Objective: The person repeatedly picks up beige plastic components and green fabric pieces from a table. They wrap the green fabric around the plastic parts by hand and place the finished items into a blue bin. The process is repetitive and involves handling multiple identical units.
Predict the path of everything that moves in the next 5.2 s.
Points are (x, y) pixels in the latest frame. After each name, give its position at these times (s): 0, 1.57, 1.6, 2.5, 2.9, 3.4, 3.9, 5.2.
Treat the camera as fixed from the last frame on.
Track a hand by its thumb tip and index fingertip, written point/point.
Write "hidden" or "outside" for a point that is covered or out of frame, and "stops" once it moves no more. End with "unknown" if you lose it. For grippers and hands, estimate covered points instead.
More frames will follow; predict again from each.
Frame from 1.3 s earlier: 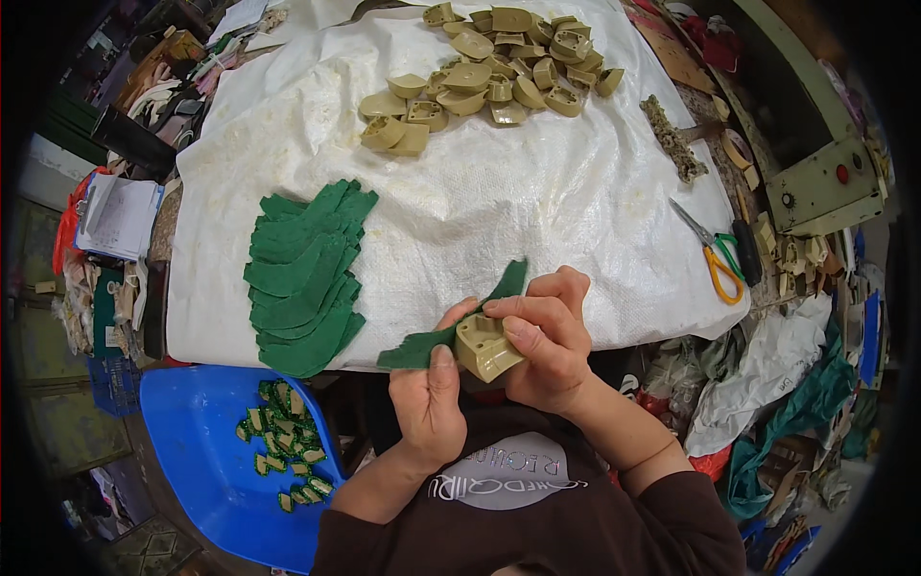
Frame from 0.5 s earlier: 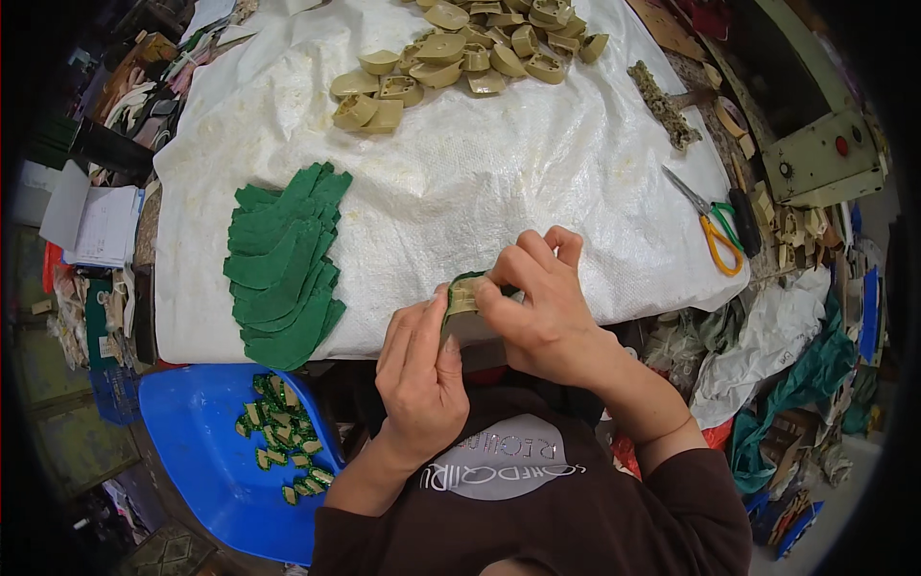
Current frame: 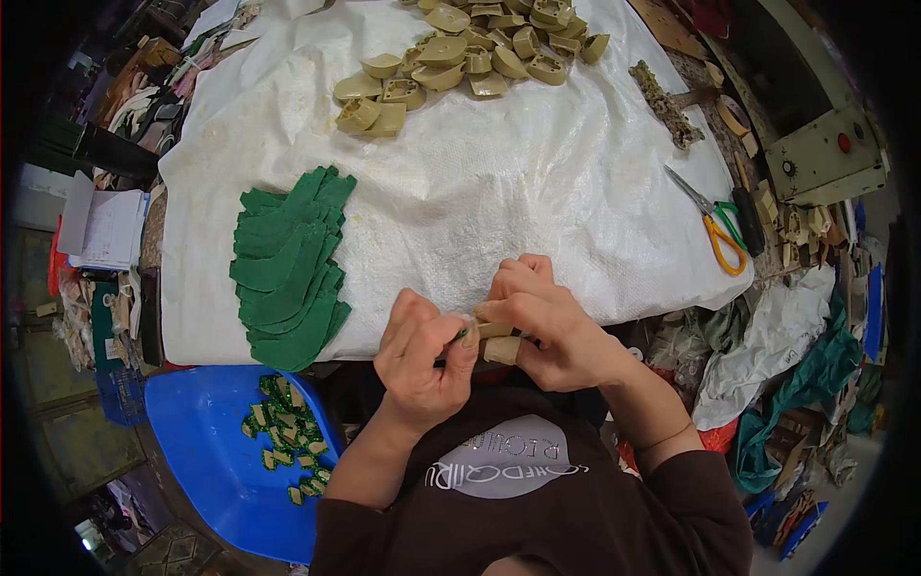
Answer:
beige plastic heel block: (482, 333) (485, 326) (483, 324) (490, 312) (511, 330) (498, 289) (478, 331) (471, 313)
green glitter fabric strip: (463, 334) (477, 309) (475, 307) (496, 296) (499, 342) (471, 279) (464, 299) (457, 304)
left hand: (478, 326)/(463, 324) (479, 343)/(479, 347) (474, 337)/(473, 342) (490, 322)/(470, 312) (524, 344)/(501, 332) (469, 353)/(461, 299) (462, 324)/(462, 273) (480, 357)/(416, 244)
right hand: (504, 346)/(478, 332) (522, 339)/(494, 310) (519, 337)/(491, 308) (511, 311)/(501, 288) (517, 328)/(524, 312) (509, 322)/(504, 235) (494, 351)/(486, 290) (478, 324)/(475, 266)

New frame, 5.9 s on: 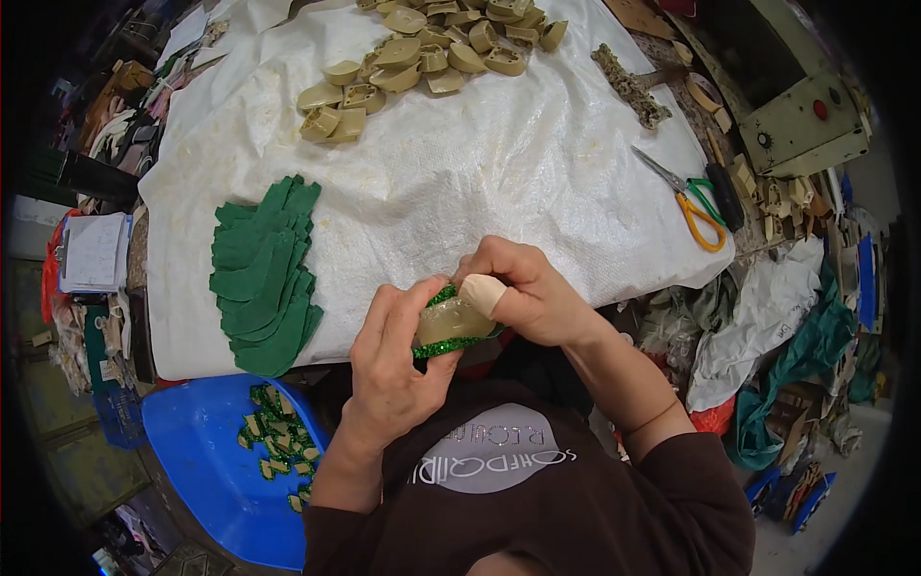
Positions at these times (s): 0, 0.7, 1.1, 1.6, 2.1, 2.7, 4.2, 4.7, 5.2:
beige plastic heel block: (452, 321) (465, 301) (456, 304) (442, 294) (254, 419) hidden hidden hidden hidden
green glitter fabric strip: (443, 343) (453, 272) (463, 328) (442, 258) (246, 425) hidden hidden hidden hidden
beige plastic heel block: (397, 53) (397, 53) (397, 53) (397, 53) (397, 53) (397, 53) (445, 278) (441, 316) (431, 308)
green glitter fabric strip: (262, 253) (262, 253) (262, 253) (262, 253) (262, 253) (259, 237) (376, 278) (390, 300) (396, 301)
left hand: (448, 341)/(439, 281) (482, 309)/(451, 269) (469, 303)/(446, 255) (453, 306)/(399, 261) (258, 423)/(222, 419) (305, 344)/(240, 282) (356, 290)/(385, 252) (384, 315)/(419, 267) (392, 321)/(400, 276)
right hand: (465, 293)/(462, 294) (484, 258)/(447, 258) (467, 283)/(443, 251) (457, 286)/(432, 242) (314, 278)/(283, 265) (336, 253)/(315, 247) (448, 295)/(444, 245) (459, 302)/(453, 292) (452, 310)/(432, 293)

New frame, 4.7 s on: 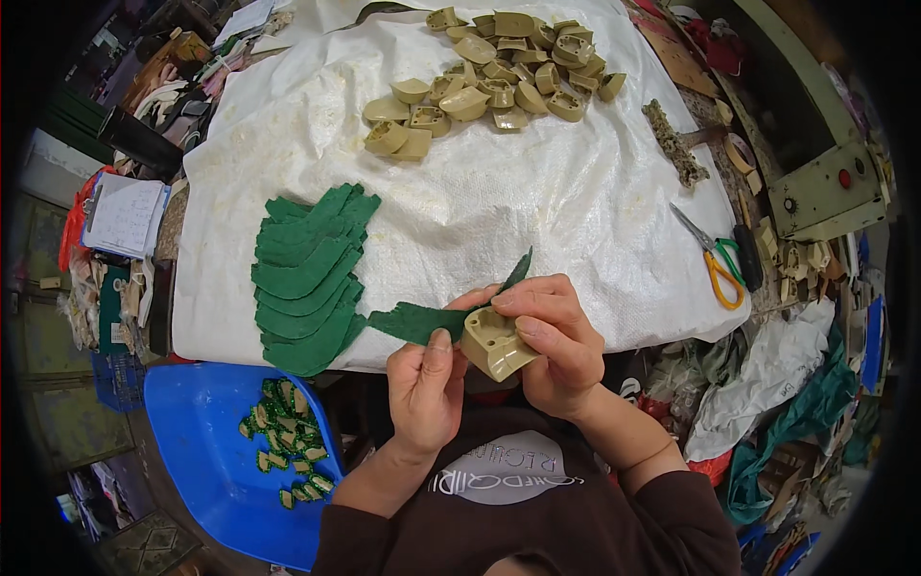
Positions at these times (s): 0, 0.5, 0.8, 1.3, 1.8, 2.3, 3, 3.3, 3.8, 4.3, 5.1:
beige plastic heel block: (497, 343) (480, 333) (472, 326) (482, 328) (478, 354) (440, 322) (497, 335) (479, 333) (486, 342) (491, 328) (518, 321)
green glitter fabric strip: (446, 321) (450, 322) (462, 317) (468, 331) (461, 356) (442, 292) (489, 320) (482, 318) (508, 345) (500, 312) (494, 319)
left hand: (439, 334)/(475, 294) (444, 340)/(453, 299) (439, 332)/(447, 318) (469, 344)/(467, 319) (487, 357)/(477, 355) (434, 346)/(431, 347) (492, 358)/(491, 366) (466, 351)/(463, 353) (486, 357)/(473, 356) (493, 337)/(476, 329) (507, 387)/(504, 341)
right hand: (509, 331)/(515, 323) (496, 338)/(487, 320) (508, 353)/(484, 331) (511, 342)/(488, 324) (498, 366)/(479, 352) (510, 361)/(508, 326) (534, 342)/(507, 319) (525, 324)/(490, 314) (497, 327)/(479, 296) (509, 326)/(507, 308) (520, 353)/(520, 266)

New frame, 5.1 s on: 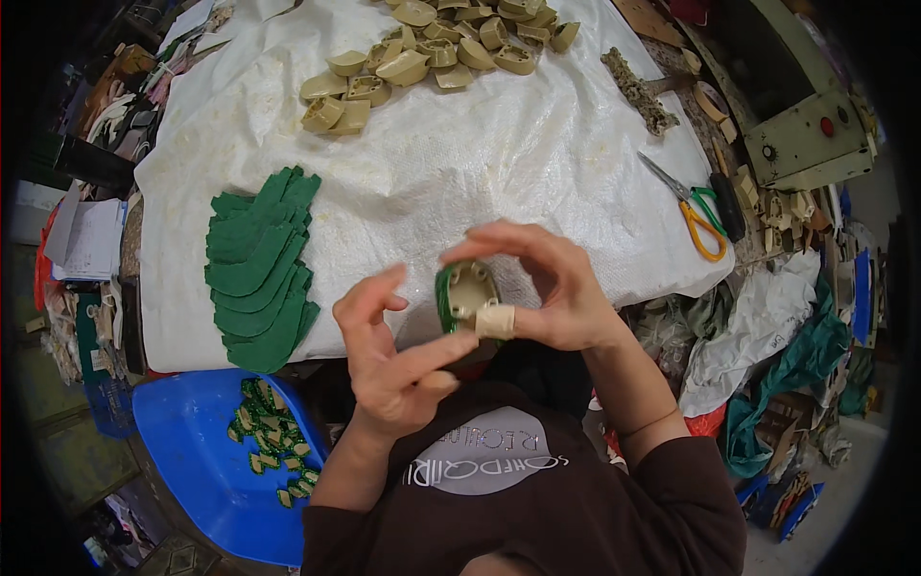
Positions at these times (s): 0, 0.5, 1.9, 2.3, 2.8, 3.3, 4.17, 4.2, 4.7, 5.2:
beige plastic heel block: (471, 292) (451, 329) (443, 300) (459, 317) (458, 322) (462, 307) (371, 331) (341, 343) hidden hidden
green glitter fabric strip: (443, 292) (426, 302) (434, 293) (451, 340) (463, 287) (462, 270) (370, 292) (336, 306) hidden hidden
left hand: (466, 367)/(456, 316) (432, 326)/(430, 263) (481, 367)/(407, 256) (458, 340)/(444, 282) (478, 336)/(436, 303) (480, 311)/(440, 296) (389, 334)/(336, 318) (367, 343)/(312, 330) (260, 373)/(223, 355) (282, 324)/(267, 307)
right hand: (479, 327)/(466, 231) (456, 355)/(442, 283) (443, 320)/(443, 274) (486, 268)/(466, 272) (490, 272)/(460, 285) (504, 262)/(453, 262) (442, 281)/(409, 240) (437, 275)/(401, 235) (293, 245)/(265, 227) (303, 243)/(280, 247)

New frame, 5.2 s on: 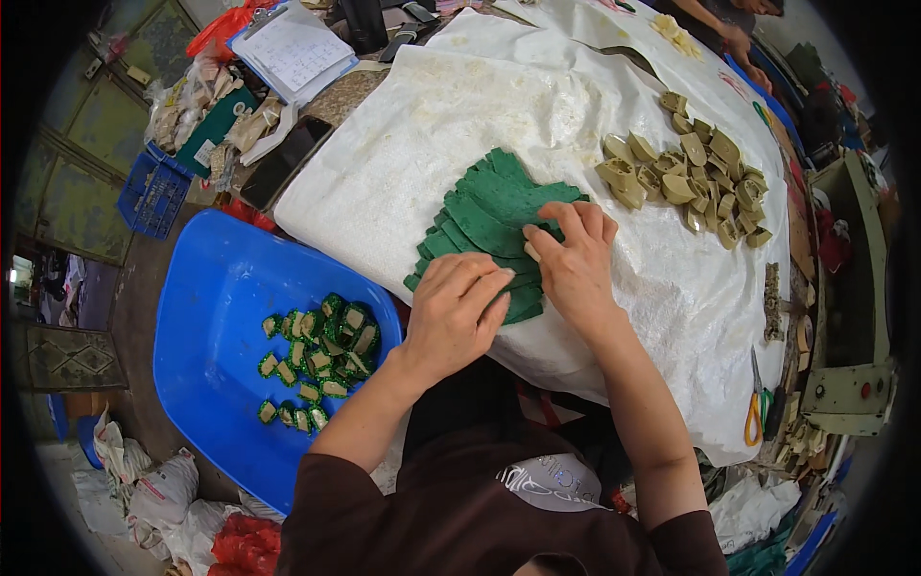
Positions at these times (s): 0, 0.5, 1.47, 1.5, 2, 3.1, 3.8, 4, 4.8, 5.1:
beige plastic heel block: (712, 213) (712, 213) (708, 284) (705, 290) (740, 335) (643, 373) (641, 364) (645, 371) (617, 342) (646, 397)
green glitter fabric strip: (515, 216) (587, 300) (589, 315) (586, 312) (596, 316) (616, 351) (625, 353) (623, 365) (618, 319) (651, 377)
left hand: (498, 296)/(508, 275) (564, 328)/(579, 281) (593, 311)/(610, 298) (591, 309)/(608, 295) (594, 309)/(613, 297) (622, 365)/(636, 340) (626, 373)/(640, 354) (626, 376)/(639, 352) (586, 357)/(614, 357) (620, 407)/(649, 405)
right hand: (550, 250)/(536, 238) (634, 320)/(631, 304) (723, 282)/(728, 260) (717, 295)/(721, 271) (727, 349)/(749, 325) (635, 382)/(660, 366) (630, 390)/(640, 372) (639, 385)/(649, 368) (652, 420)/(660, 384) (677, 389)/(664, 367)

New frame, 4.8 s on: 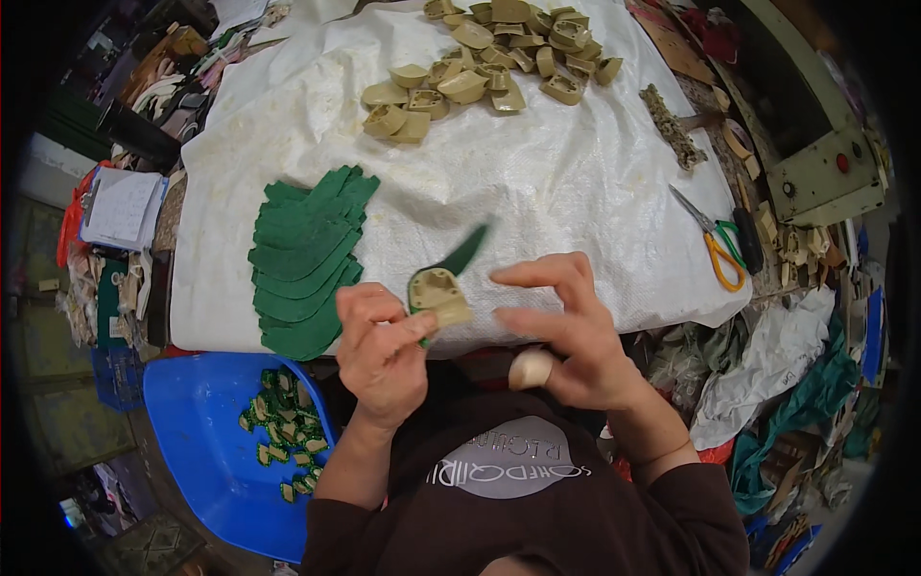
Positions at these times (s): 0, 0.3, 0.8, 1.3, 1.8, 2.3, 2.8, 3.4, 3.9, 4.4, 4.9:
beige plastic heel block: (437, 295) (497, 339) (501, 321) (501, 337) (499, 311) (510, 315) (511, 323) (514, 359) (492, 335) (491, 308) (494, 340)
green glitter fabric strip: (443, 265) (515, 305) (498, 304) (505, 316) (483, 320) (494, 304) (488, 315) (491, 343) (477, 315) (485, 301) (486, 359)
left hand: (425, 325)/(430, 318) (489, 358)/(490, 353) (490, 344)/(494, 339) (496, 346)/(486, 348) (499, 323)/(484, 311) (505, 326)/(496, 317) (468, 335)/(465, 257) (488, 353)/(487, 265) (469, 324)/(463, 266) (512, 376)/(450, 263) (485, 361)/(487, 299)
right hand: (509, 366)/(505, 317) (553, 303)/(529, 284) (530, 329)/(502, 306) (515, 340)/(495, 293) (511, 311)/(504, 294) (528, 342)/(527, 303) (515, 355)/(534, 268) (498, 317)/(481, 318) (506, 337)/(475, 294) (487, 328)/(485, 289) (518, 300)/(500, 312)

